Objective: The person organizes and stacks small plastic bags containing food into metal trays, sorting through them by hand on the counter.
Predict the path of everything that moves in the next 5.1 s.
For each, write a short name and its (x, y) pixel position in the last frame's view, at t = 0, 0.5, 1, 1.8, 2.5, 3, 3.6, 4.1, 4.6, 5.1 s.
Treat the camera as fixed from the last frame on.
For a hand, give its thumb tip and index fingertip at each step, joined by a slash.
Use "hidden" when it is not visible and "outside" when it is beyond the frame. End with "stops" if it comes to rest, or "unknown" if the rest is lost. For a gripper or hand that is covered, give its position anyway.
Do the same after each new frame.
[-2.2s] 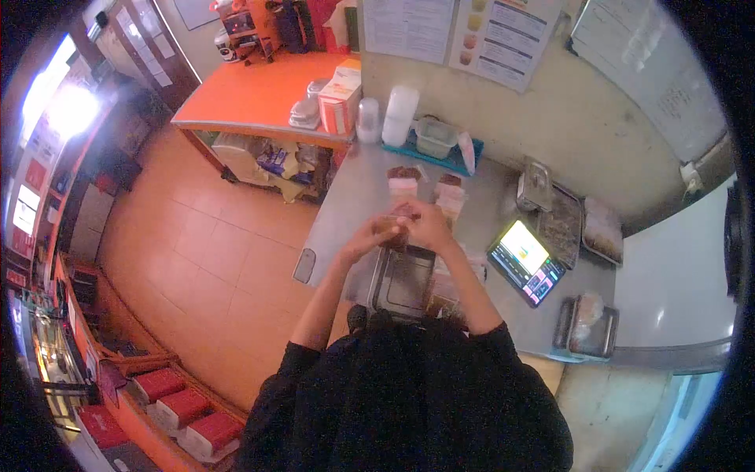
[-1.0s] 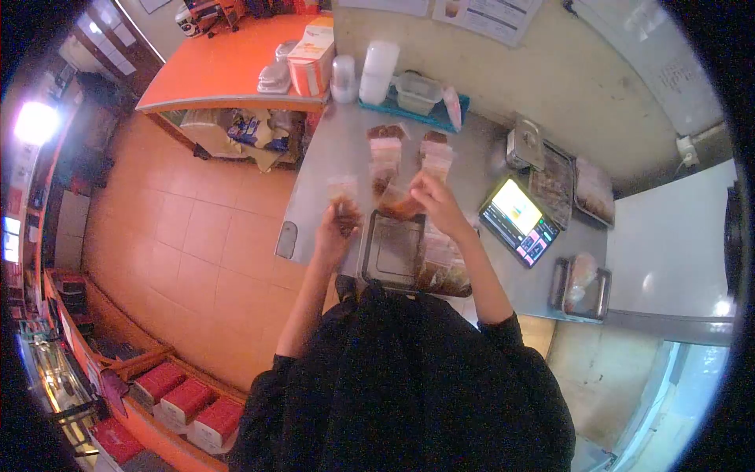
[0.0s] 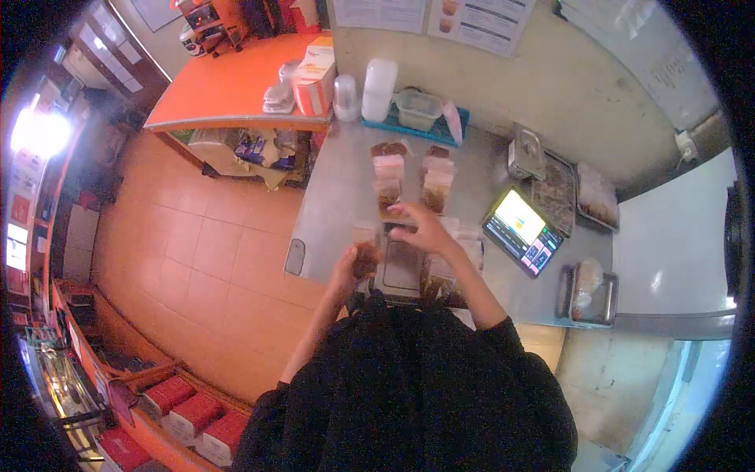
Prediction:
small plastic bag of brown food: (366, 255) (354, 269) (395, 260) (415, 235) (412, 236) (412, 236) hidden hidden hidden hidden
bunch of small plastic food bags: (388, 201) (388, 201) (388, 201) (388, 201) (386, 203) (382, 197) (354, 246) (395, 248) (392, 225) (393, 223)
left hand: (355, 247)/(370, 246) (345, 257)/(358, 256) (399, 248)/(407, 253) (416, 254)/(417, 238) (381, 240)/(385, 232) (375, 191)/(370, 192) (347, 233)/(350, 238) (394, 247)/(391, 245) (388, 221)/(387, 216) (386, 218)/(384, 217)
right hand: (400, 226)/(400, 211) (397, 221)/(399, 218) (395, 213)/(398, 209) (415, 217)/(416, 210) (395, 205)/(399, 202) (394, 194)/(393, 190) (396, 231)/(401, 227) (399, 216)/(403, 212) (408, 215)/(411, 200) (424, 225)/(427, 214)

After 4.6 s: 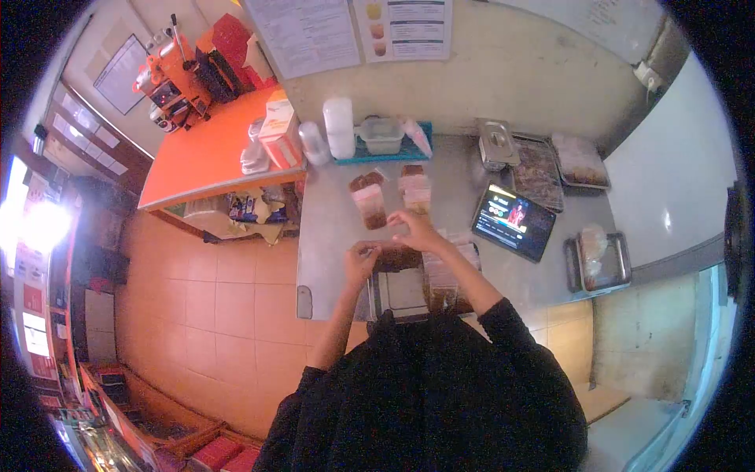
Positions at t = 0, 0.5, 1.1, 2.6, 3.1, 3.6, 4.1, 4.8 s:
bunch of small plastic food bags: (380, 253) (381, 251) (377, 251) (421, 259) (397, 260) (337, 280) (401, 291) (401, 284)
small plastic bag of brown food: hidden hidden hidden hidden hidden (408, 274) (410, 253) (415, 250)
left hand: (378, 249)/(377, 245) (376, 247)/(375, 246) (375, 245)/(367, 241) (402, 245)/(429, 247) (387, 260)/(399, 250) (322, 279)/(334, 269) (397, 280)/(407, 281) (397, 276)/(406, 276)
right hand: (394, 239)/(393, 224) (413, 243)/(413, 233) (411, 228)/(413, 218) (429, 239)/(425, 227) (414, 237)/(408, 233) (411, 259)/(412, 255) (410, 241)/(407, 237) (466, 225)/(470, 216)

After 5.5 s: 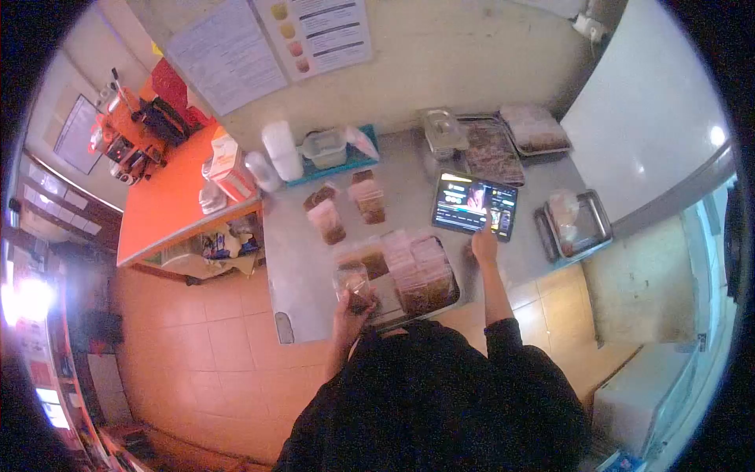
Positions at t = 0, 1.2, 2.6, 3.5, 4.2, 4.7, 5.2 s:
bunch of small plastic food bags: (357, 291) (351, 318) (352, 312) (355, 281) hidden hidden hidden
small plastic bag of brown food: hidden hidden (377, 292) (374, 265) hidden hidden hidden
small plastic bag of brown food: (333, 232) (333, 232) (333, 232) (333, 232) (330, 230) (330, 231) (322, 245)
left hand: (344, 292)/(357, 284) (348, 309)/(363, 314) (343, 303)/(356, 304) (347, 279)/(346, 276) (342, 272)/(338, 264) (334, 270)/(325, 263) (299, 246)/(306, 244)
right hand: (479, 232)/(489, 209) (350, 267)/(349, 265) (379, 283)/(380, 280) (377, 251)/(378, 246) (330, 233)/(316, 205) (329, 225)/(321, 212) (317, 235)/(308, 228)

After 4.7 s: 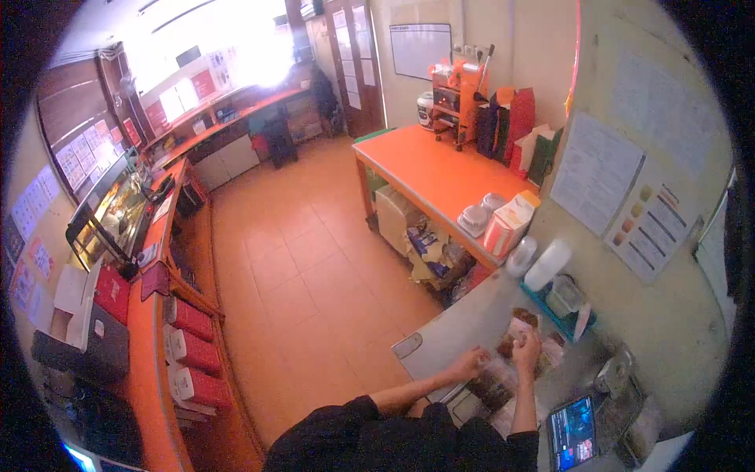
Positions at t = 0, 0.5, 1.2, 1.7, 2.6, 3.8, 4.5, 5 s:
small plastic bag of brown food: (508, 343) (511, 351) (493, 398) (496, 392) (495, 391) hidden hidden hidden
small zip bag of dark brown food: hidden hidden (516, 343) (516, 343) (516, 343) (514, 337) (508, 341) (440, 364)
left hand: (487, 368)/(489, 358) (505, 336)/(507, 339) (477, 394)/(470, 396) (486, 377)/(488, 373) (488, 372)/(489, 371) (447, 359)/(447, 356) (445, 372)/(446, 370) (439, 368)/(433, 326)
right hand: (516, 341)/(524, 330) (523, 347)/(523, 336) (502, 398)/(505, 394) (510, 393)/(513, 384) (515, 392)/(517, 385) (515, 329)/(535, 313) (516, 336)/(523, 331) (447, 354)/(456, 350)

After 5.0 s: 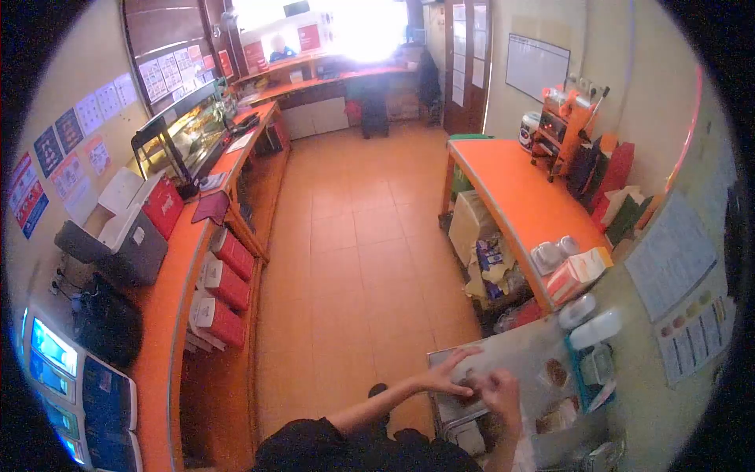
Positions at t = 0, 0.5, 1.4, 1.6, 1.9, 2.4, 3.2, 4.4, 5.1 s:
small zip bag of dark brown food: (471, 389) (411, 334) (352, 219) (334, 202) (316, 216) (273, 253) outside hidden hidden
left hand: (470, 393)/(481, 351) (390, 345)/(427, 333) (343, 220)/(356, 219) (335, 200)/(346, 200) (317, 209)/(326, 210) (274, 247)/(278, 248) outside unknown
right hand: (483, 383)/(492, 382) (416, 322)/(423, 319) (343, 207)/(346, 209) (327, 190)/(327, 191) (308, 208)/(308, 209) (261, 251)/(261, 255) outside unknown

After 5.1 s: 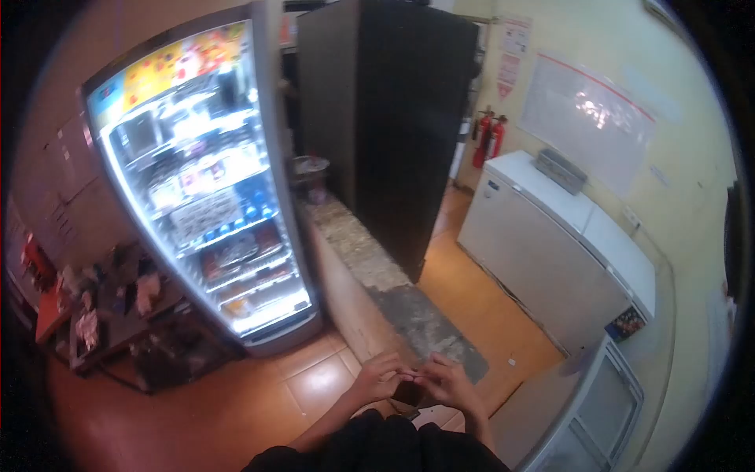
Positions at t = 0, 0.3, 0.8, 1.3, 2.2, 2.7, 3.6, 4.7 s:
small zip bag of dark brown food: (408, 391) (470, 355) (518, 324) (543, 317) (521, 309) (522, 307) (479, 279) hidden
left hand: (408, 376)/(410, 372) (470, 342)/(473, 339) (514, 319)/(508, 316) (542, 310)/(539, 306) (520, 309)/(514, 306) (520, 308)/(515, 304) (474, 299)/(473, 296) (417, 169)/(414, 171)
right hand: (422, 380)/(424, 373) (479, 351)/(483, 344) (523, 320)/(524, 320) (544, 312)/(546, 310) (526, 305)/(527, 303) (526, 303)/(527, 302) (488, 263)/(482, 265) (459, 143)/(460, 146)

